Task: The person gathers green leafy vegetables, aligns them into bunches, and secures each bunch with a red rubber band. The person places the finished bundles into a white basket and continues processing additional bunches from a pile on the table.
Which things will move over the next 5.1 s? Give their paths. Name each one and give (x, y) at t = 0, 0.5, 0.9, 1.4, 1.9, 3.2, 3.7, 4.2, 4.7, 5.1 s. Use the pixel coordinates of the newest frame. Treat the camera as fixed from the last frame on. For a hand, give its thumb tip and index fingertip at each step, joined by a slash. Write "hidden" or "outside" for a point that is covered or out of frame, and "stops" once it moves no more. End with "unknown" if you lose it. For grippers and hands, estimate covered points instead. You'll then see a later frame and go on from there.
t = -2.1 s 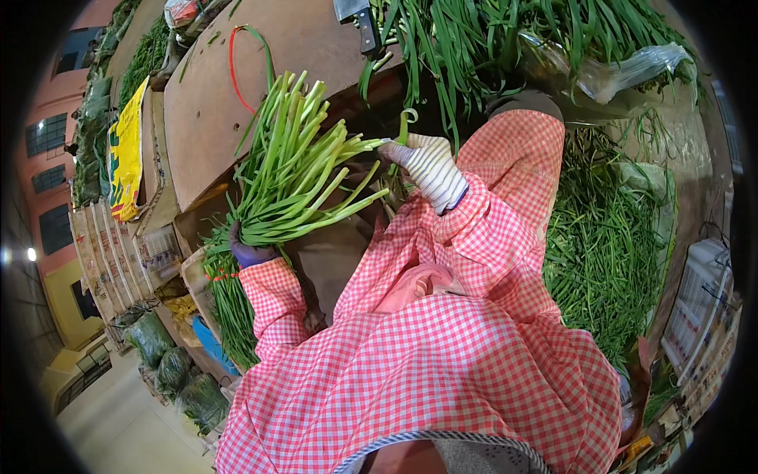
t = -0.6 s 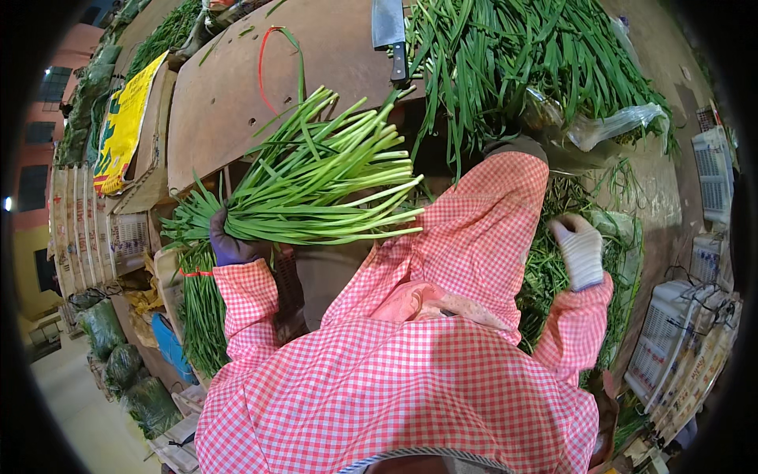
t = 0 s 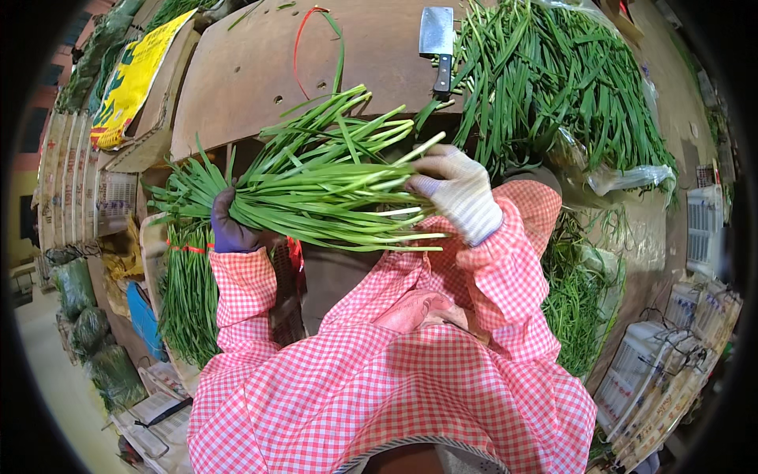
bunch of green garlic chives: (302, 190) (307, 193) (304, 198) (302, 205) (293, 207) (285, 251) (291, 250) (288, 246) stops
left hand: (229, 194)/(236, 180) (243, 203)/(240, 188) (231, 207)/(228, 198) (236, 218)/(231, 213) (232, 215)/(232, 203) (218, 258)/(217, 248) (225, 251)/(222, 248) (237, 246)/(228, 246) (229, 246)/(226, 244) (238, 246)/(228, 242)
right hand: (413, 182)/(414, 170) (519, 194)/(515, 188) (475, 188)/(476, 169) (499, 193)/(497, 197) (384, 194)/(385, 183) (417, 160)/(411, 162) (436, 195)/(440, 192) (356, 264)/(370, 249) (439, 211)/(447, 209) (471, 190)/(476, 180)

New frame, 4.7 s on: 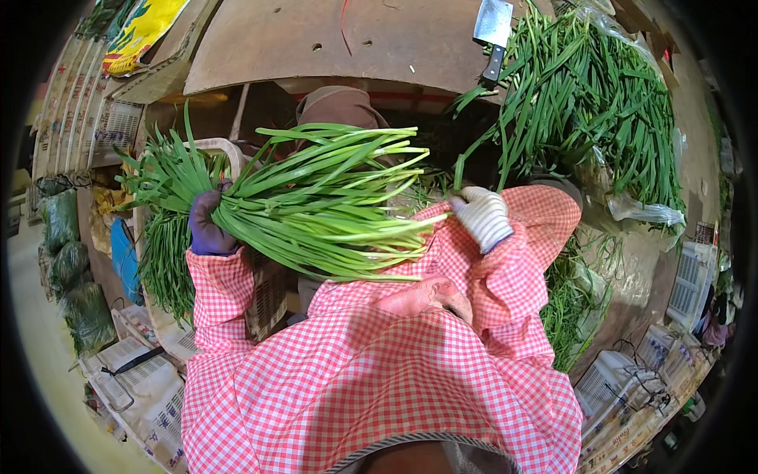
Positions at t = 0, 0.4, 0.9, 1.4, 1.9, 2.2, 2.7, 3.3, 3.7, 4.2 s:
bunch of green garlic chives: (288, 207) (292, 204) (285, 200) (286, 206) (290, 208) (288, 205) (285, 200) (272, 188) (279, 184) (280, 186)
left hand: (223, 199)/(220, 197) (233, 200)/(223, 195) (226, 196)/(219, 192) (230, 202)/(226, 194) (227, 211)/(225, 197) (227, 198)/(228, 185) (227, 193)/(223, 179) (228, 168)/(222, 155) stops
right hand: (453, 200)/(461, 199) (490, 186)/(497, 177) (385, 170)/(398, 171) (455, 187)/(466, 189) (460, 184)/(464, 178) (389, 161)/(387, 137) (438, 189)/(438, 184) (355, 203)/(350, 174) (362, 211)/(356, 188) (411, 229)/(419, 228)

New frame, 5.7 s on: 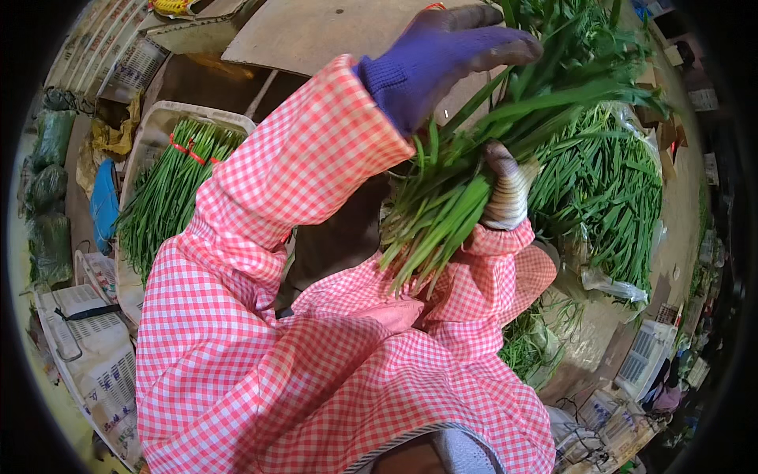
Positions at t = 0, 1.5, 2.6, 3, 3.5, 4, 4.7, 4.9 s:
bunch of green garlic chives: (491, 136) (429, 121) (429, 123) (429, 122) (437, 127) (435, 124) stops
left hand: (502, 57)/(516, 22) (390, 160)/(419, 168) (414, 181)/(428, 189) (415, 184)/(427, 186) (417, 183)/(435, 186) (426, 178)/(450, 185) (417, 174)/(437, 186) (425, 180)/(444, 190)
right hand: (495, 147)/(498, 116) (442, 187)/(455, 169) (460, 194)/(459, 195) (433, 205)/(442, 204) (495, 255)/(494, 253) (487, 241)/(496, 227) (419, 221)/(423, 220) (431, 278)/(435, 273)

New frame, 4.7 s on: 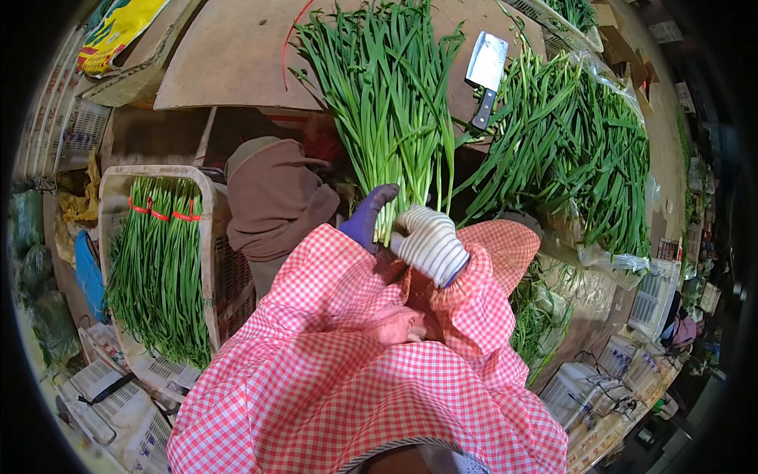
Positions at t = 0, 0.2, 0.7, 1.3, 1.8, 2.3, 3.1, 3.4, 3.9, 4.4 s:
left hand: (384, 183)/(408, 189) (394, 185)/(417, 191) (395, 195)/(413, 192) (385, 205)/(394, 197) (400, 216)/(405, 194) (398, 201)/(407, 201) (399, 237)/(408, 218) (400, 206)/(418, 205) (399, 202)/(417, 199) (400, 196)/(417, 198)
right hand: (397, 234)/(400, 230) (423, 285)/(426, 278) (479, 264)/(490, 267) (422, 190)/(432, 196) (403, 215)/(407, 211) (483, 223)/(493, 231) (415, 227)/(419, 224) (517, 296)/(521, 297) (463, 201)/(470, 189) (420, 201)/(420, 191)

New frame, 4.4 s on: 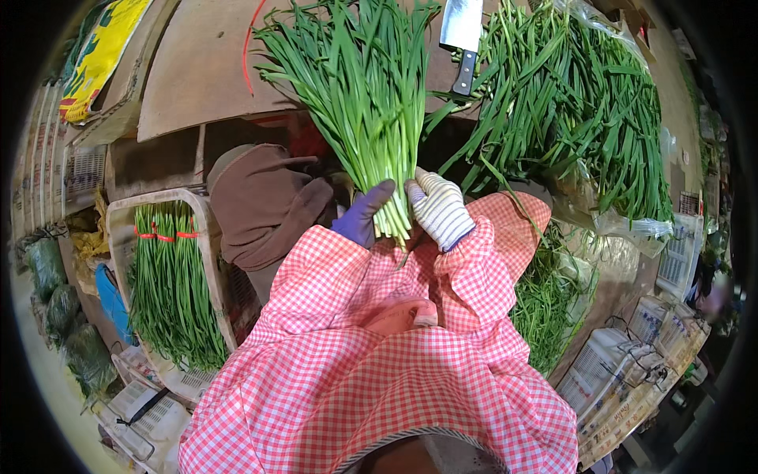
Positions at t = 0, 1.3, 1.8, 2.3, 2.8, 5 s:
bunch of green garlic chives: (370, 109) (369, 109) (398, 88) (429, 116) (393, 109) (388, 91)
left hand: (385, 182)/(405, 180) (398, 185)/(408, 185) (420, 202)/(414, 175) (419, 208)/(425, 199) (386, 196)/(407, 187) (426, 207)/(424, 189)
right hand: (409, 182)/(409, 171) (582, 216)/(575, 216) (386, 195)/(401, 168) (442, 182)/(429, 179) (424, 160)/(417, 164) (389, 195)/(411, 156)

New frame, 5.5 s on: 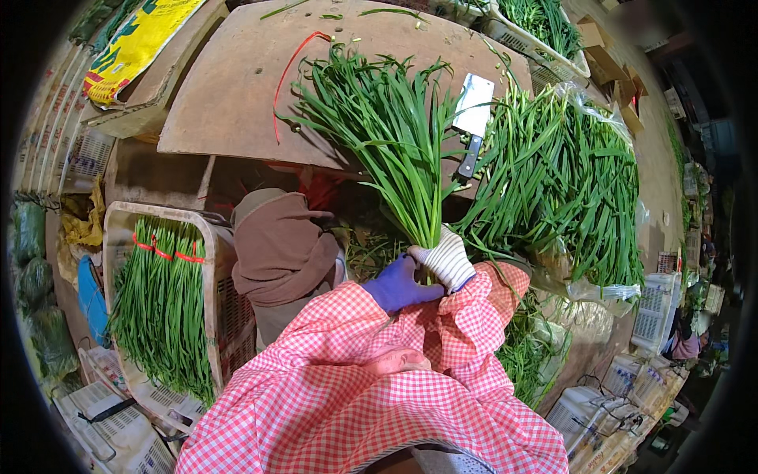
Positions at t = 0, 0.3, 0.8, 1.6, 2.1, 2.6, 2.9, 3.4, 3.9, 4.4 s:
bunch of green garlic chives: (397, 152) (401, 154) (396, 161) (397, 172) (398, 169) (395, 167) (393, 168) (393, 172) (397, 167) (400, 161)
left hand: (440, 293)/(425, 266) (434, 264)/(428, 253) (399, 228)/(415, 225) (389, 216)/(417, 218) (390, 216)/(422, 220) (391, 217)/(414, 218) (395, 216)/(420, 220) (390, 211)/(420, 216) (407, 227)/(422, 223) (404, 226)/(419, 222)
right hand: (412, 249)/(421, 230) (416, 247)/(425, 226) (428, 239)/(432, 230) (432, 252)/(434, 249) (429, 251)/(430, 257) (439, 241)/(436, 235) (501, 286)/(497, 283) (455, 262)/(460, 262) (419, 217)/(423, 218) (415, 210)/(419, 213)

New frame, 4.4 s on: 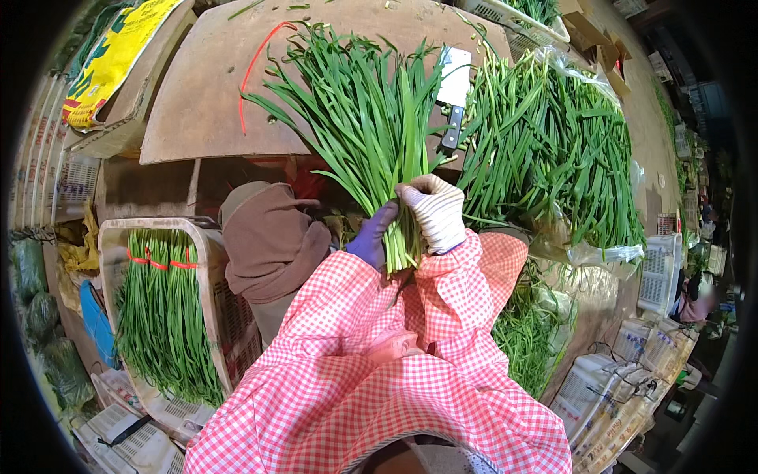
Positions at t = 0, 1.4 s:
bunch of green garlic chives: (379, 140) (394, 130)
left hand: (391, 205)/(406, 200) (419, 212)/(411, 236)
right hand: (399, 187)/(404, 190) (408, 225)/(417, 205)

